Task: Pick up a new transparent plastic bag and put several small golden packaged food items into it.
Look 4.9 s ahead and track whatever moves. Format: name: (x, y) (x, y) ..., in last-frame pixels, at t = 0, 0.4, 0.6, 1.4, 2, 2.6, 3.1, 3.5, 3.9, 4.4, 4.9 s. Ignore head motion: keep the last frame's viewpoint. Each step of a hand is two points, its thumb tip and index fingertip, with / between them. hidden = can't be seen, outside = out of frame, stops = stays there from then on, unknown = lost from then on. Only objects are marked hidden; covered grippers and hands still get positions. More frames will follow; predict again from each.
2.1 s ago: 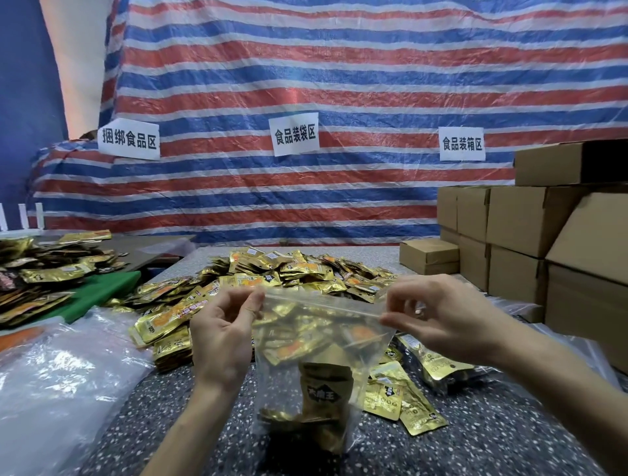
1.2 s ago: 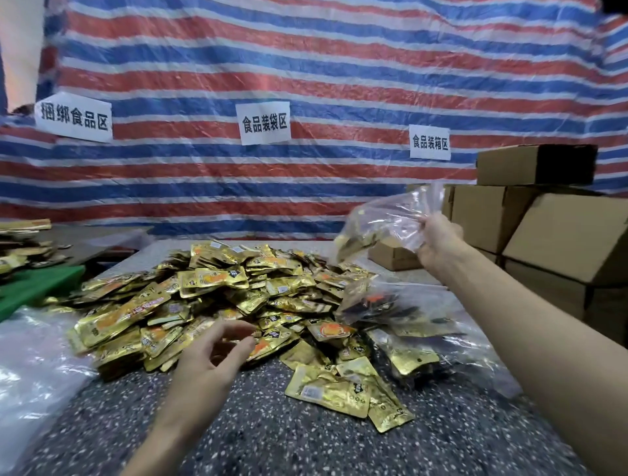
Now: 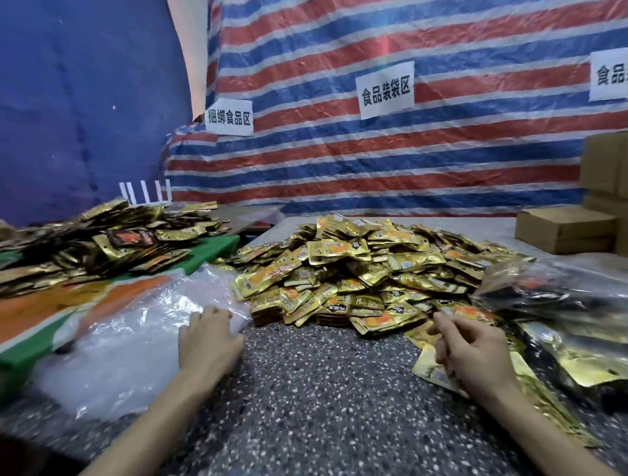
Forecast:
clear zip bag: hidden (180, 325) (192, 330) (410, 345) (403, 367) (396, 372) (380, 344) (387, 343) (399, 329) (392, 359) (384, 341)
bundle of golden snack packets: (338, 250) (338, 250) (338, 250) (338, 250) (338, 250) (338, 250) (338, 250) (338, 250) (339, 247) (359, 274) (388, 299)
left hand: (236, 331)/(230, 324) (233, 338)/(217, 349) (210, 315)/(201, 339) (422, 376)/(416, 373) (400, 355)/(401, 363) (393, 348)/(377, 358) (348, 303)/(350, 328) (327, 266)/(334, 241) (321, 253)/(325, 242) (344, 240)/(346, 235) (388, 257)/(391, 257)
right hand: (435, 313)/(426, 333) (428, 315)/(423, 340) (427, 316)/(422, 342) (420, 336)/(427, 346) (403, 354)/(416, 357) (403, 341)/(420, 356) (431, 319)/(448, 337) (434, 315)/(448, 337) (437, 314)/(451, 339) (438, 309)/(445, 335) (423, 317)/(425, 332)

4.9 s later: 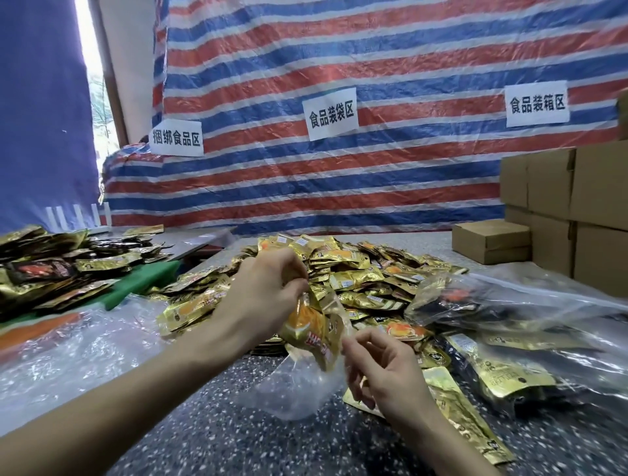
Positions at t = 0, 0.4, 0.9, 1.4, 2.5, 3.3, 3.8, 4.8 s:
clear zip bag: (299, 373) (332, 354) (338, 341) (336, 335) (332, 363) (346, 360) (338, 353) (338, 361)
bundle of golden snack packets: (309, 324) (326, 335) (335, 346) (329, 346) (321, 352) (335, 371) (326, 370) (330, 383)
bundle of golden snack packets: (270, 336) (270, 336) (270, 336) (274, 336) (349, 271) (357, 377) (347, 378) (340, 394)
left hand: (308, 278)/(310, 278) (351, 311)/(325, 287) (320, 250)/(314, 256) (289, 347)/(281, 323) (345, 200)/(336, 231) (333, 310)/(324, 305) (310, 256)/(304, 257) (303, 313)/(290, 286)
right hand: (341, 341)/(342, 359) (375, 315)/(363, 320) (397, 300)/(378, 296) (400, 300)/(379, 294) (394, 302)/(372, 291) (403, 301)/(381, 297) (395, 320)/(382, 318) (374, 329)/(382, 309)

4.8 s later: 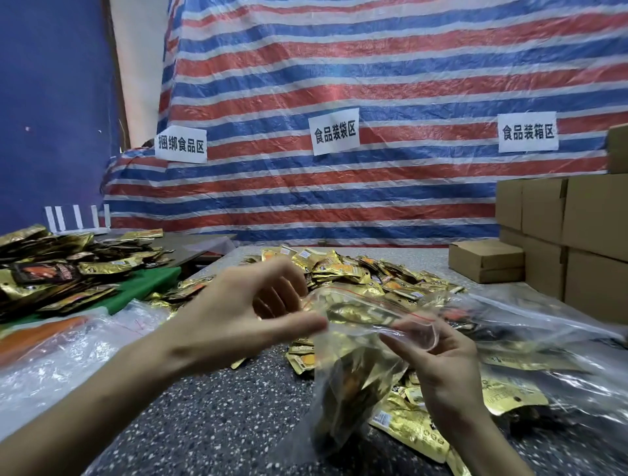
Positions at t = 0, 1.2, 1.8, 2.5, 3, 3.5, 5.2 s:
clear zip bag: (351, 373) (310, 346) (279, 348) (156, 348) (162, 342) (137, 336) (175, 328)
bundle of golden snack packets: (345, 393) (360, 383) (353, 376) (291, 378) (298, 372) (291, 373) (199, 352)
bundle of golden snack packets: (353, 402) (346, 404) (323, 398) (260, 396) (250, 398) (246, 399) (201, 377)
left hand: (326, 331)/(311, 305) (284, 289)/(289, 296) (285, 295)/(287, 296) (274, 292)/(278, 287) (258, 285)/(269, 284) (254, 284)/(264, 287) (152, 263)/(162, 275)
right hand: (381, 345)/(388, 328) (402, 297)/(389, 302) (407, 285)/(392, 295) (264, 307)/(275, 288) (277, 297)/(286, 298) (261, 295)/(271, 297) (432, 338)/(434, 336)

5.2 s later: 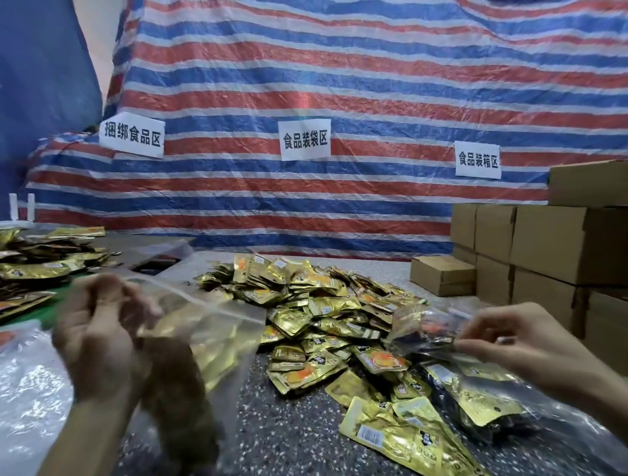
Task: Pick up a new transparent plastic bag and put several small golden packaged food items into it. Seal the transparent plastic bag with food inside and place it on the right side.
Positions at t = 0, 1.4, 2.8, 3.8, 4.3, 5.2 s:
clear zip bag: (186, 368) (452, 322) (487, 337) stops
clear zip bag: hidden hidden (49, 407) (332, 345) (316, 414) (335, 401)
left hand: (113, 267)/(124, 283) (334, 376)/(340, 359) (86, 416)/(64, 436) (338, 384)/(339, 378) (342, 389)/(337, 429) (278, 351)/(278, 367)
right hand: (454, 359)/(451, 356) (485, 324)/(491, 315) (340, 372)/(338, 368) (386, 323)/(366, 363) (346, 399)/(343, 404) (386, 358)/(372, 349)

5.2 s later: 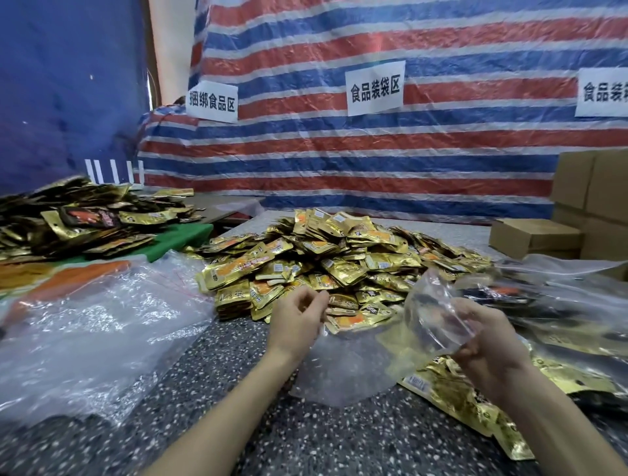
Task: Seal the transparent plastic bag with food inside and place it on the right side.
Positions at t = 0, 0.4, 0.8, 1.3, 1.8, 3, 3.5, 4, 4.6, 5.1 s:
clear zip bag: (383, 348) (399, 362) (377, 373) (359, 363) (380, 364) (375, 339) (412, 322) (409, 334) (403, 336) (405, 339)
bundle of golden snack packets: (358, 318) (366, 320) (331, 297) (410, 269) (373, 288) (370, 371) (406, 362) (410, 365) (406, 366) (396, 370)
bundle of golden snack packets: (342, 302) (342, 302) hidden hidden hidden hidden (342, 300) (344, 221) (416, 260) (408, 344)
left hand: (328, 295)/(327, 310) (350, 330)/(349, 311) (317, 278)/(323, 291) (359, 224)/(365, 240) (349, 240)/(348, 254) (347, 250)/(366, 230) (345, 305)/(347, 297) (315, 188)/(325, 205) (411, 222)/(401, 240) (433, 316)/(392, 312)
right hand: (443, 312)/(429, 303) (440, 307)/(428, 309) (433, 317)/(448, 316) (405, 318)/(413, 310) (419, 300)/(424, 303) (448, 289)/(447, 282) (487, 275)/(481, 270) (475, 280)/(466, 263) (463, 285)/(460, 262) (480, 283)/(459, 257)

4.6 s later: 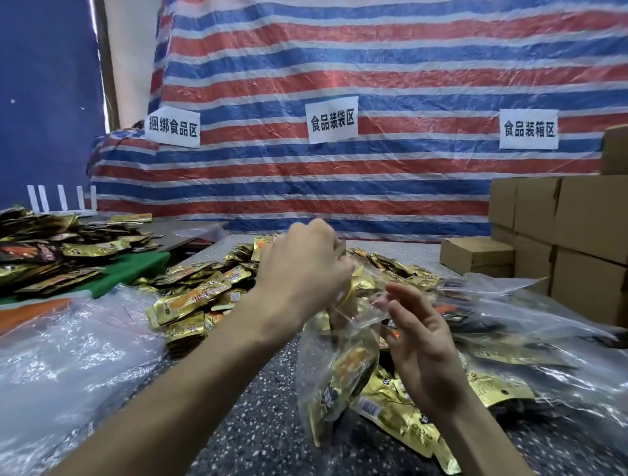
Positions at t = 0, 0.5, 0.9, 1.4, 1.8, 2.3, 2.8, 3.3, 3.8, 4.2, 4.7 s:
clear zip bag: (339, 358) (338, 360) (325, 357) (311, 362) (328, 374) (345, 378) (313, 343) (311, 334) (312, 364) (318, 373) (323, 381)
bundle of golden snack packets: (341, 385) (328, 390) (322, 402) (308, 406) (315, 420) (335, 409) (312, 384) (313, 378) (316, 423) (315, 429) (314, 437)
bundle of golden snack packets: (348, 290) (339, 365) (326, 383) (311, 390) (325, 406) (342, 397) (315, 368) (319, 355) (322, 378) (321, 377) (321, 383)
left hand: (344, 257)/(336, 273) (354, 340)/(325, 338) (311, 279)/(306, 286) (278, 283)/(283, 289) (301, 323)/(311, 326) (335, 346)/(322, 348) (266, 291)/(255, 278) (254, 263)/(253, 263) (255, 279)/(251, 281) (352, 275)/(344, 275) (362, 283)/(358, 290)
right hand: (386, 309)/(384, 290) (399, 307)/(384, 286) (389, 314)/(381, 277) (360, 320)/(355, 321) (364, 321)/(362, 321) (399, 299)/(376, 307) (381, 306)/(371, 298) (394, 278)/(383, 274) (386, 281)/(373, 289) (363, 279)/(355, 280) (353, 289)/(354, 293)

